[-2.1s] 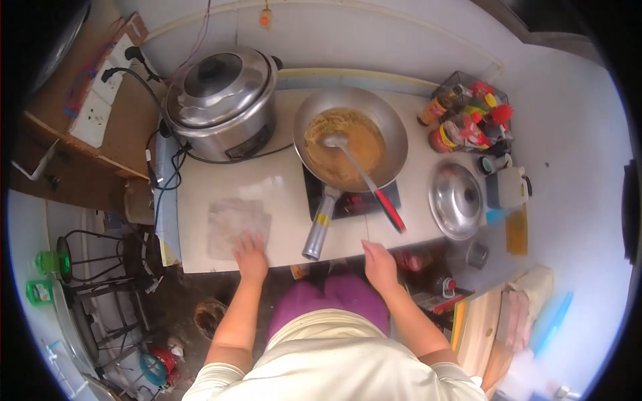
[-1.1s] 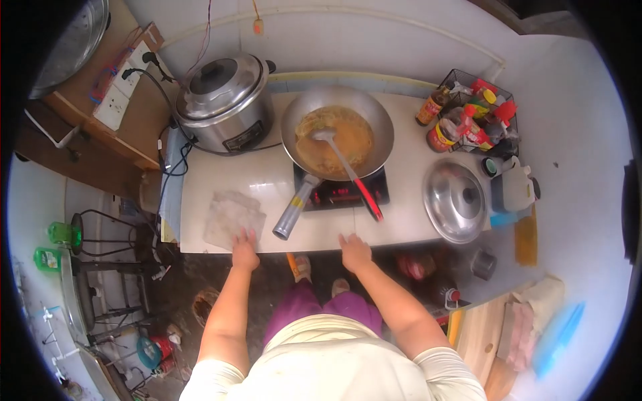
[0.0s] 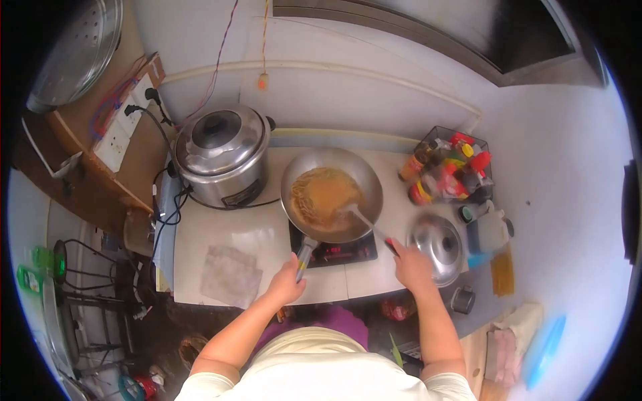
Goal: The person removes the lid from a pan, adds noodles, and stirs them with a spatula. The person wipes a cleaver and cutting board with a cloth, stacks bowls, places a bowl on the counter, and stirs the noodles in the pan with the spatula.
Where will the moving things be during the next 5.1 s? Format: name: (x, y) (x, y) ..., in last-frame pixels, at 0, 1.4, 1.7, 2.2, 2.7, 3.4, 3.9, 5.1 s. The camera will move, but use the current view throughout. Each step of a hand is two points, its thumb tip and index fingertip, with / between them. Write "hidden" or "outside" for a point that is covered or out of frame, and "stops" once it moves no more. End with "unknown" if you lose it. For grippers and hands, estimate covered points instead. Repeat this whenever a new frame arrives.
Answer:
metal spatula with red handle: (372, 228) (354, 218) (346, 205) (370, 215) (356, 247) (353, 216) (346, 205) (341, 215)
right hand: (397, 260)/(395, 240) (382, 245)/(379, 230) (368, 229)/(365, 212) (390, 248)/(388, 232) (379, 282)/(379, 263) (366, 248)/(370, 229) (355, 223)/(355, 210) (364, 239)/(360, 225)

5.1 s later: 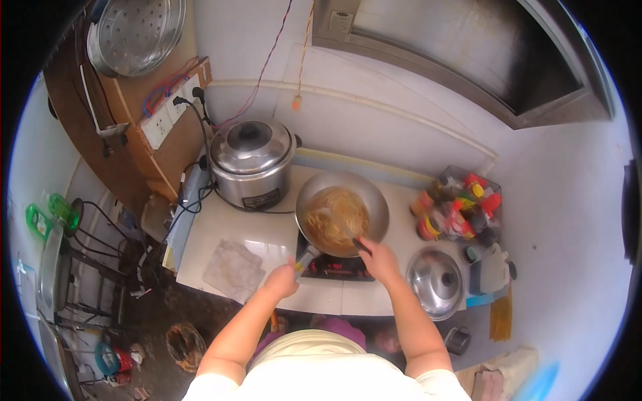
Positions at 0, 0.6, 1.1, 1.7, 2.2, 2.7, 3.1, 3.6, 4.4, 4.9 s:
metal spatula with red handle: (346, 232) (381, 239) (350, 239) (373, 241) (351, 246) (382, 237) (341, 244) (385, 238) (359, 244) (371, 239)
right hand: (362, 253)/(360, 240) (398, 264)/(399, 250) (364, 255)/(366, 244) (384, 267)/(380, 267) (370, 271)/(361, 272) (384, 259)/(382, 254) (359, 265)/(357, 267) (389, 270)/(390, 262) (376, 272)/(372, 270) (380, 261)/(379, 256)

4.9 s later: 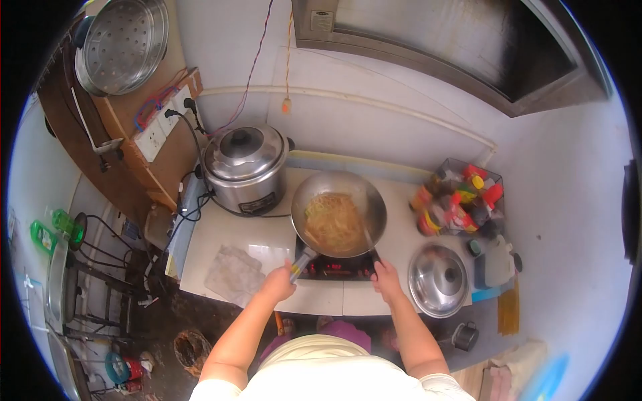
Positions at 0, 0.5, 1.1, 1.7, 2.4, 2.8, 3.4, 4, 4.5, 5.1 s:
metal spatula with red handle: (368, 239) (347, 242) (363, 230) (362, 241) (357, 244) (372, 249) (356, 239) (350, 246) (351, 241) (354, 240)
right hand: (378, 260)/(377, 255) (366, 273)/(362, 265) (368, 255)/(373, 240) (371, 264)/(371, 246) (383, 268)/(375, 251) (397, 275)/(391, 257) (376, 265)/(374, 249) (370, 271)/(368, 254) stops

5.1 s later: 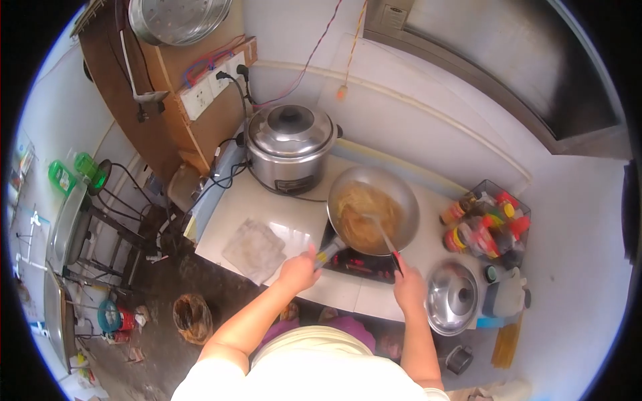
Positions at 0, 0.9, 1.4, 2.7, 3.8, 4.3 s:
metal spatula with red handle: (387, 241) (391, 241) (398, 244) (397, 221) (400, 240) (389, 251)
right hand: (397, 275)/(399, 259) (398, 272)/(401, 257) (403, 277)/(407, 261) (400, 244)/(405, 233) (408, 273)/(414, 257) (395, 284)/(406, 268)

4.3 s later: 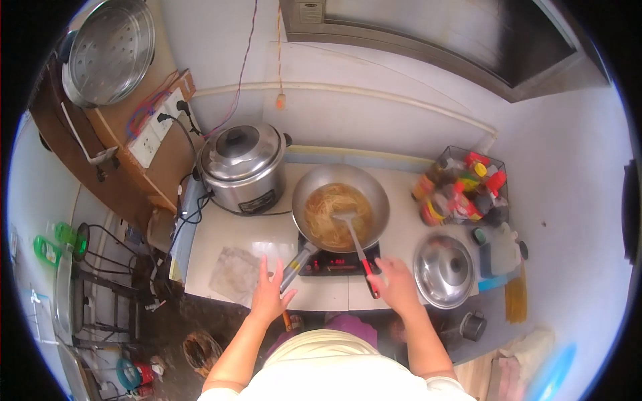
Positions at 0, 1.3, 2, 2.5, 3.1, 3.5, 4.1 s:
metal spatula with red handle: (358, 247) (379, 257) (360, 216) (346, 222) (362, 245) (359, 248) (358, 247)
left hand: (293, 292)/(280, 261) (286, 288)/(284, 265) (285, 289)/(284, 265) (285, 290)/(283, 265) (280, 295)/(280, 269) (271, 298)/(276, 282) (286, 323)/(291, 309)
right hand: (373, 277)/(380, 258) (408, 284)/(400, 263) (369, 244)/(371, 226) (361, 254)/(360, 234) (371, 290)/(376, 269) (358, 310)/(366, 294) (370, 328)/(374, 307)

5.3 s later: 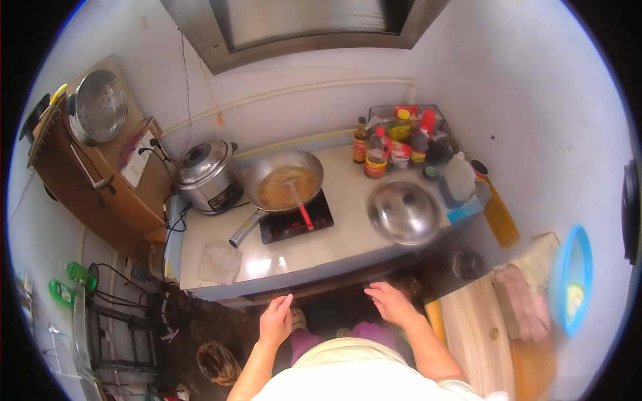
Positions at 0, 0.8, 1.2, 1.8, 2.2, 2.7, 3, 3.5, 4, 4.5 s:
left hand: (288, 309)/(292, 296) (276, 304)/(280, 289) (281, 303)/(285, 288) (287, 310)/(293, 298) (287, 311)/(294, 298) (286, 313)/(292, 300) (285, 313)/(290, 299) (271, 288)/(278, 271) (243, 240)/(248, 223) (245, 238)/(245, 217)
right hand: (377, 302)/(367, 291) (359, 296)/(349, 285) (362, 298)/(353, 286) (367, 301)/(356, 290) (365, 303)/(355, 292) (362, 303)/(352, 293) (361, 304)/(351, 293) (348, 288)/(340, 277) (300, 232)/(298, 208) (302, 212)/(297, 195)

